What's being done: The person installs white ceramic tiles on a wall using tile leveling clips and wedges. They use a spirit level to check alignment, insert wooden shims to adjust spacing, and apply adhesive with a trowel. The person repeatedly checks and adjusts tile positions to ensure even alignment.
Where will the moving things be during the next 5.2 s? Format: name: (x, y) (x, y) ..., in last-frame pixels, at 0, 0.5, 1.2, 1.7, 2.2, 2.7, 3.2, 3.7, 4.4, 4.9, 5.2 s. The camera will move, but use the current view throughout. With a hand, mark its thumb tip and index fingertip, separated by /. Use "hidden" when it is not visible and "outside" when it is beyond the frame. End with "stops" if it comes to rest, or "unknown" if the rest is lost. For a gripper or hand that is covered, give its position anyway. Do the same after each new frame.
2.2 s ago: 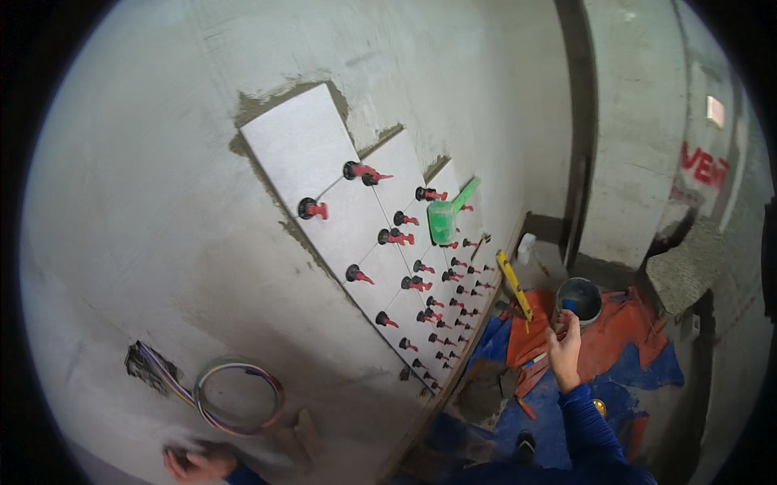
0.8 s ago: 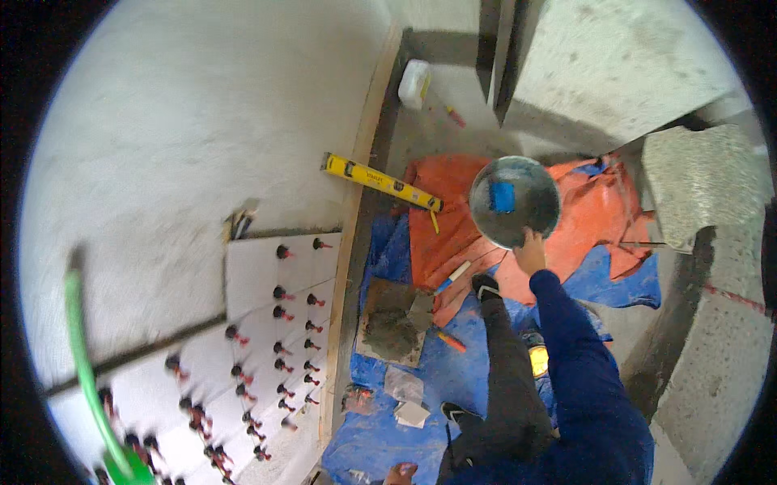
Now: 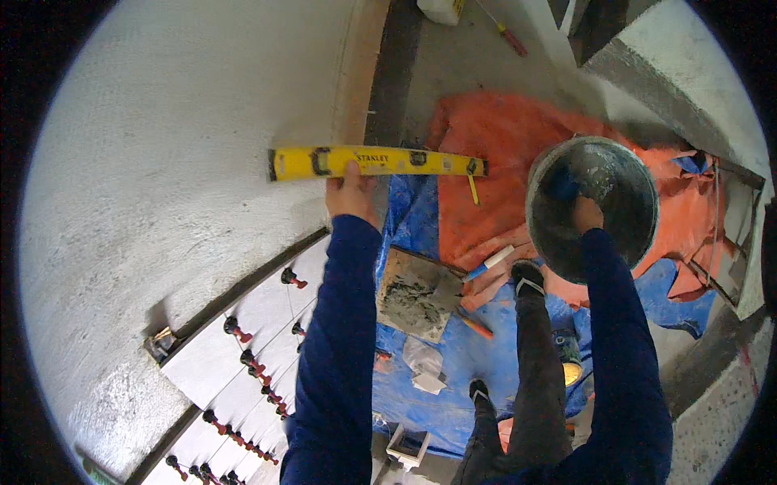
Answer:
yellow spirit level: (379, 161) (326, 332) outside outside outside outside outside outside outside stops
left hand: (349, 159)/(340, 156) (310, 346)/(308, 325) outside outside outside outside outside outside outside stops
right hand: (574, 207)/(579, 201) (606, 203)/(612, 199) outside outside outside outside outside outside outside stops

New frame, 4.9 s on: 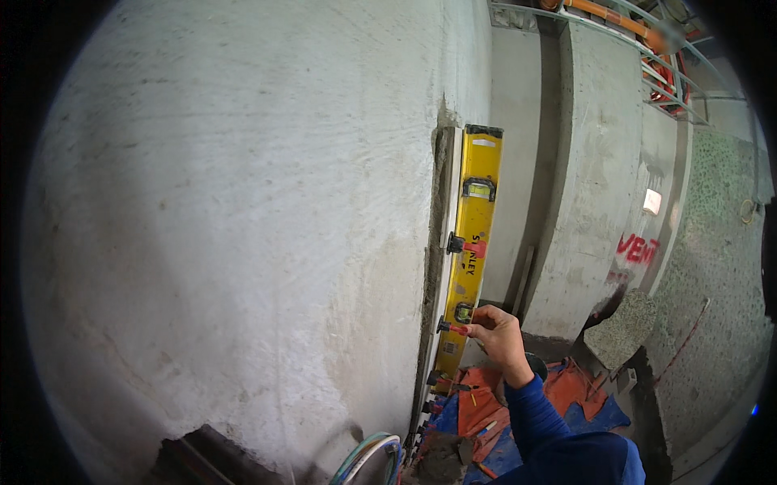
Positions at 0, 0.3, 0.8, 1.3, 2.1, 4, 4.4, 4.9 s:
yellow spirit level: (467, 267) (468, 266) (470, 266) (467, 267) (423, 269) (420, 264) (422, 261) (464, 303)
left hand: outside outside outside outside (500, 174)/(509, 159) (406, 123)/(404, 136) (410, 118)/(410, 130) (544, 263)/(492, 221)
right hand: (463, 327)/(467, 317) (463, 328)/(468, 317) (463, 328)/(467, 317) (463, 327)/(468, 315) (445, 330)/(452, 317) (443, 332)/(452, 321) (444, 328)/(453, 317) (475, 330)/(478, 319)

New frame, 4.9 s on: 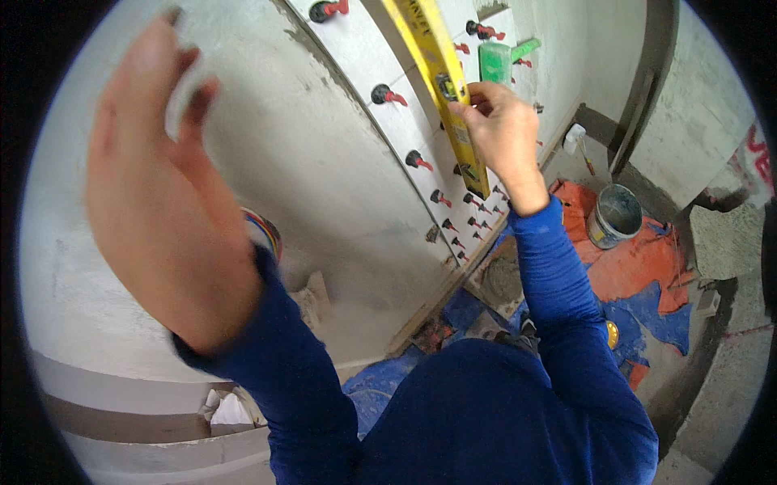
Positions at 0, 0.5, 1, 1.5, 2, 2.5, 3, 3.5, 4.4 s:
yellow spirit level: (439, 73) (587, 207) (620, 296) (613, 288) (612, 297) (604, 292) (516, 286) (465, 302) (455, 307)
bundle of wooden shims: hidden hidden hidden hidden hidden hidden (439, 294) (427, 326) (425, 250)
left hand: (155, 74)/(167, 48) (429, 299)/(424, 305) (439, 272)/(443, 277) (447, 272)/(448, 271) (446, 273)/(447, 271) (445, 277)/(447, 273) (435, 299)/(434, 292) (423, 337)/(423, 324) (429, 272)/(416, 243)
right hand: (457, 106)/(469, 95) (558, 248)/(565, 240) (581, 312)/(587, 303) (576, 306)/(581, 295) (577, 313)/(581, 307) (568, 312)/(572, 302) (514, 307)/(517, 301) (484, 310)/(486, 307) (441, 259)/(443, 250)

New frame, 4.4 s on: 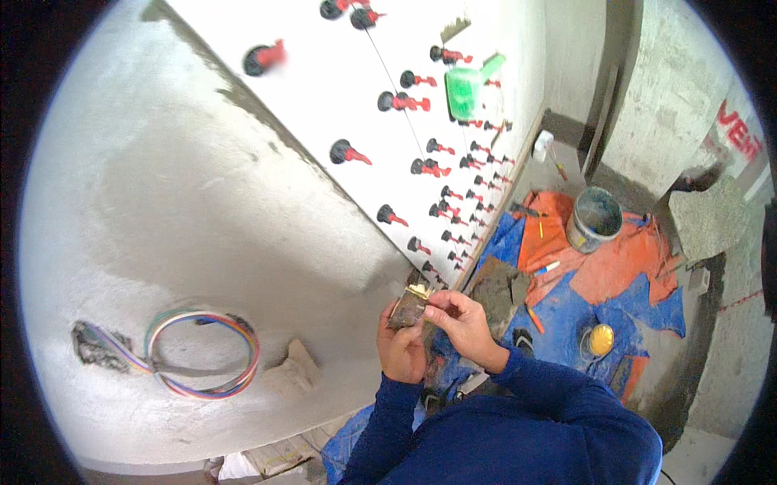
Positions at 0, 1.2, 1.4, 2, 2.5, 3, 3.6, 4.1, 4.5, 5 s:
bundle of wooden shims: (409, 306) (347, 294) (355, 297) (243, 314) (224, 279) (161, 222) (246, 82) (353, 138) (329, 162) (187, 69)
metal nail: hidden (371, 261) (354, 242) (271, 143) (187, 113) (138, 134) (146, 71) (156, 36) (168, 20) (169, 18)
left hand: (416, 328)/(399, 298) (347, 311)/(334, 282) (359, 314)/(346, 284) (253, 331)/(225, 311) (219, 302)/(207, 276) (148, 201)/(169, 180) (174, 116)/(186, 110) (140, 61)/(140, 69) (149, 40)/(148, 47) (156, 38)/(154, 33)
right hand: (427, 312)/(428, 302) (376, 271)/(385, 262) (376, 283)/(382, 277) (271, 193)/(277, 143) (176, 110)/(180, 85) (156, 202)/(131, 175) (253, 98)/(263, 91) (379, 145)/(371, 121) (345, 165)/(336, 139) (192, 88)/(204, 65)

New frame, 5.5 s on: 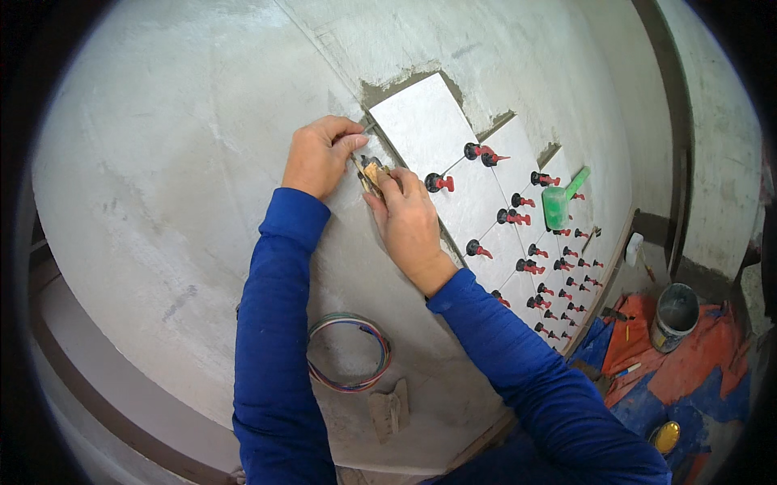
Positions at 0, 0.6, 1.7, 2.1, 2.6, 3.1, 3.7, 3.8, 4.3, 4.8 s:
bundle of wooden shims: (373, 175) (375, 180) (357, 181) (355, 167) (363, 144) (363, 139) (350, 122) stops
right hand: (370, 196)/(381, 175) (375, 205)/(383, 178) (363, 202)/(370, 183) (356, 185)/(362, 169) (352, 162)/(357, 148) (356, 156)/(363, 144) (361, 152)/(366, 142) (361, 151)/(367, 141) (361, 149)/(369, 140) (364, 170)/(371, 143)

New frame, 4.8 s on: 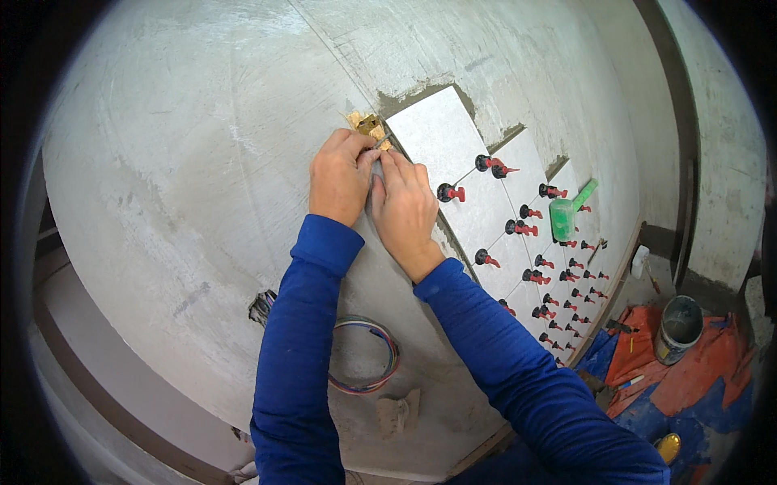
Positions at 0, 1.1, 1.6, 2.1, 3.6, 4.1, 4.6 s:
black-handled putty knife: (620, 327) (620, 327) (620, 327) (620, 327) (612, 397) (598, 404) (586, 405)
small wooden wedge: hidden hidden hidden hidden hidden (561, 432) (536, 422)
left hand: (372, 152)/(370, 145) (503, 439)/(503, 433) (525, 465)/(523, 462) (610, 378)/(609, 379) (598, 413)/(599, 415) (558, 434)/(561, 439) (519, 417)/(533, 418)
right hand: (379, 178)/(386, 153) (596, 434)/(600, 422) (637, 481)/(645, 476) (616, 416)/(622, 412) (614, 394)/(615, 395) (591, 402)/(595, 393) (567, 405)/(573, 396)

